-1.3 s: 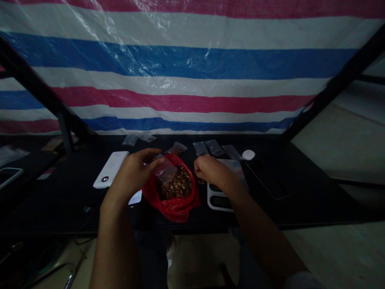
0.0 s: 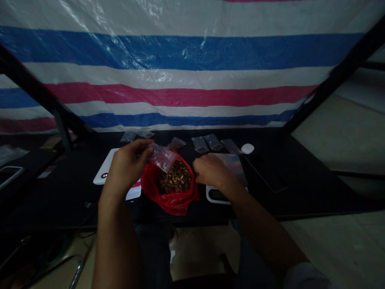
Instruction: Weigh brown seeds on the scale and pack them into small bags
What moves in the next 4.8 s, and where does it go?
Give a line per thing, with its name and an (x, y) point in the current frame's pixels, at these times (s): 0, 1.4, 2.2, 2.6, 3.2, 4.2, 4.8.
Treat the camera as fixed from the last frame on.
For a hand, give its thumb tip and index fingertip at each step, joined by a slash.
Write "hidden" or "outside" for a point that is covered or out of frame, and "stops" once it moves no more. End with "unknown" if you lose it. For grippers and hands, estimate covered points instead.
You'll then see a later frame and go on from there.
small clear zip bag: (162, 157) (162, 144) (163, 143) (164, 144) (211, 119) (213, 133) (213, 133)
small clear zip bag: (176, 144) (176, 144) (176, 144) (176, 144) (179, 142) (170, 131) (191, 156)
left hand: (155, 149)/(154, 142) (165, 146)/(163, 145) (166, 145)/(164, 146) (169, 146)/(165, 144) (177, 146)/(175, 143) (177, 129)/(168, 116) (198, 162)/(193, 139)
right hand: (198, 175)/(197, 173) (186, 163)/(181, 164) (200, 170)/(197, 175) (184, 161)/(180, 166) (225, 118)/(221, 119) (184, 161)/(179, 164) (197, 152)/(200, 160)

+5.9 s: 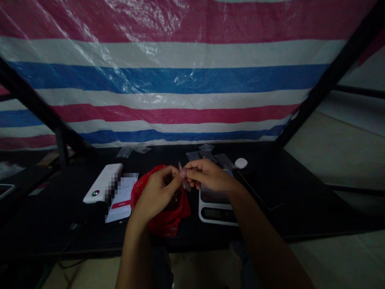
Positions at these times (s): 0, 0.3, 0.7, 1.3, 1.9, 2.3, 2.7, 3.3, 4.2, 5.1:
small clear zip bag: (183, 177) (182, 179) (182, 177) (162, 178) (147, 188) (148, 184) (149, 183) (151, 182) (152, 180) (175, 157)
left hand: (188, 173)/(182, 185) (184, 176)/(183, 186) (180, 178)/(175, 179) (163, 189)/(161, 175) (145, 192)/(146, 172) (147, 188)/(147, 166) (150, 187)/(149, 164) (151, 181)/(150, 162) (152, 179)/(149, 161) (152, 172)/(156, 168)
right hand: (180, 174)/(183, 179) (182, 176)/(184, 182) (189, 173)/(189, 178) (179, 175)/(175, 175) (155, 200)/(149, 179) (157, 196)/(155, 174) (157, 198)/(156, 176) (157, 199)/(156, 173) (162, 190)/(157, 170) (177, 164)/(187, 147)

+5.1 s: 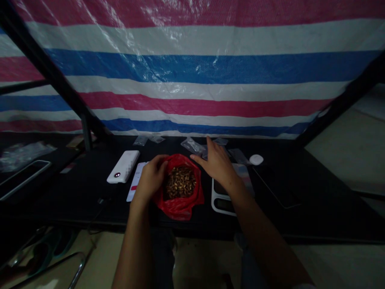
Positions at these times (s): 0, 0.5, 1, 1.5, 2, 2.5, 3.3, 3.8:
small clear zip bag: (194, 147) (188, 153) stops
red plastic bag of brown seeds: (179, 186) (179, 186) (181, 179) (184, 178) (185, 184) (182, 183) stops
left hand: (169, 160)/(172, 157) (175, 166)/(171, 156) (167, 160)/(168, 153) (161, 158)/(163, 148) (180, 188)/(183, 166) (180, 181)/(187, 174) (181, 182)/(187, 174) (183, 177)/(188, 176)
right hand: (193, 154)/(203, 139) (199, 178)/(195, 178) (205, 165)/(197, 168) (202, 164)/(194, 166) (198, 188)/(195, 178) (191, 175)/(186, 179) (187, 182)/(184, 178) (190, 177)/(186, 179)

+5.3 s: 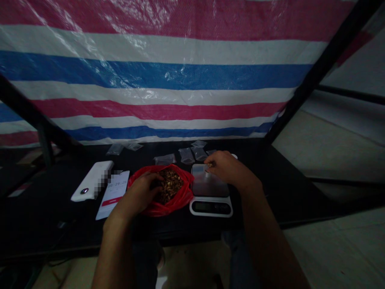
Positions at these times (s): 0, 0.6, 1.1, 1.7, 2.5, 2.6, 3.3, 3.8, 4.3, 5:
small clear zip bag: (212, 152) (212, 152) (212, 152) (212, 152) (212, 152) (212, 152) (212, 152) (212, 152) (212, 152) (222, 150)
left hand: (159, 186)/(163, 180) (155, 186)/(159, 184) (153, 183)/(157, 181) (165, 176)/(169, 174) (204, 167)/(212, 174) (205, 166)/(212, 173) (189, 163)/(193, 164) (163, 188)/(170, 183) (162, 184)/(168, 182) (172, 176)/(175, 177)
right hand: (209, 170)/(205, 171) (208, 170)/(204, 171) (214, 163)/(209, 161) (223, 168)/(219, 169) (221, 167)/(218, 168) (222, 167)/(218, 168) (212, 160)/(205, 160) (204, 165)/(200, 167) (200, 161)/(200, 168) (209, 162)/(208, 162)

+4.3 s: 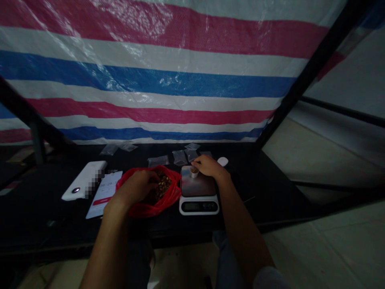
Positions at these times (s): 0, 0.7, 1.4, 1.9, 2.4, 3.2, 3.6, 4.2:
left hand: (153, 185)/(160, 183) (163, 177)/(167, 178) (194, 168)/(198, 168) (190, 168)/(195, 167) (150, 190)/(159, 183) (152, 181)/(158, 182) (153, 181)/(160, 181) (159, 188)/(165, 185)
right hand: (192, 164)/(192, 170) (201, 164)/(199, 165) (200, 162)/(198, 161) (202, 159)/(200, 160) (158, 188)/(155, 183) (161, 183)/(157, 187) (183, 168)/(178, 169) (198, 169)/(193, 173)

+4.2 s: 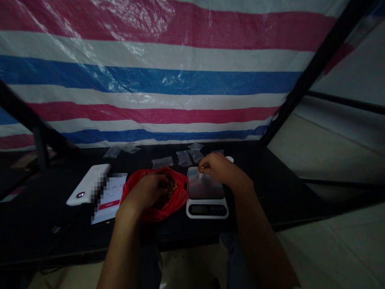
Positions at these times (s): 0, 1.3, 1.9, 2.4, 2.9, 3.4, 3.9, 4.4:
left hand: (165, 190)/(171, 187) (164, 183)/(169, 186) (172, 181)/(174, 184) (172, 180)/(173, 180) (166, 182)/(165, 182) (165, 182)/(163, 180) (166, 184)/(165, 182) (186, 171)/(184, 167)
right hand: (205, 170)/(199, 173) (206, 165)/(197, 165) (209, 165)/(201, 164) (174, 178)/(169, 176) (163, 179)/(159, 180) (163, 181)/(161, 181) (204, 163)/(201, 163) (207, 165)/(202, 168)

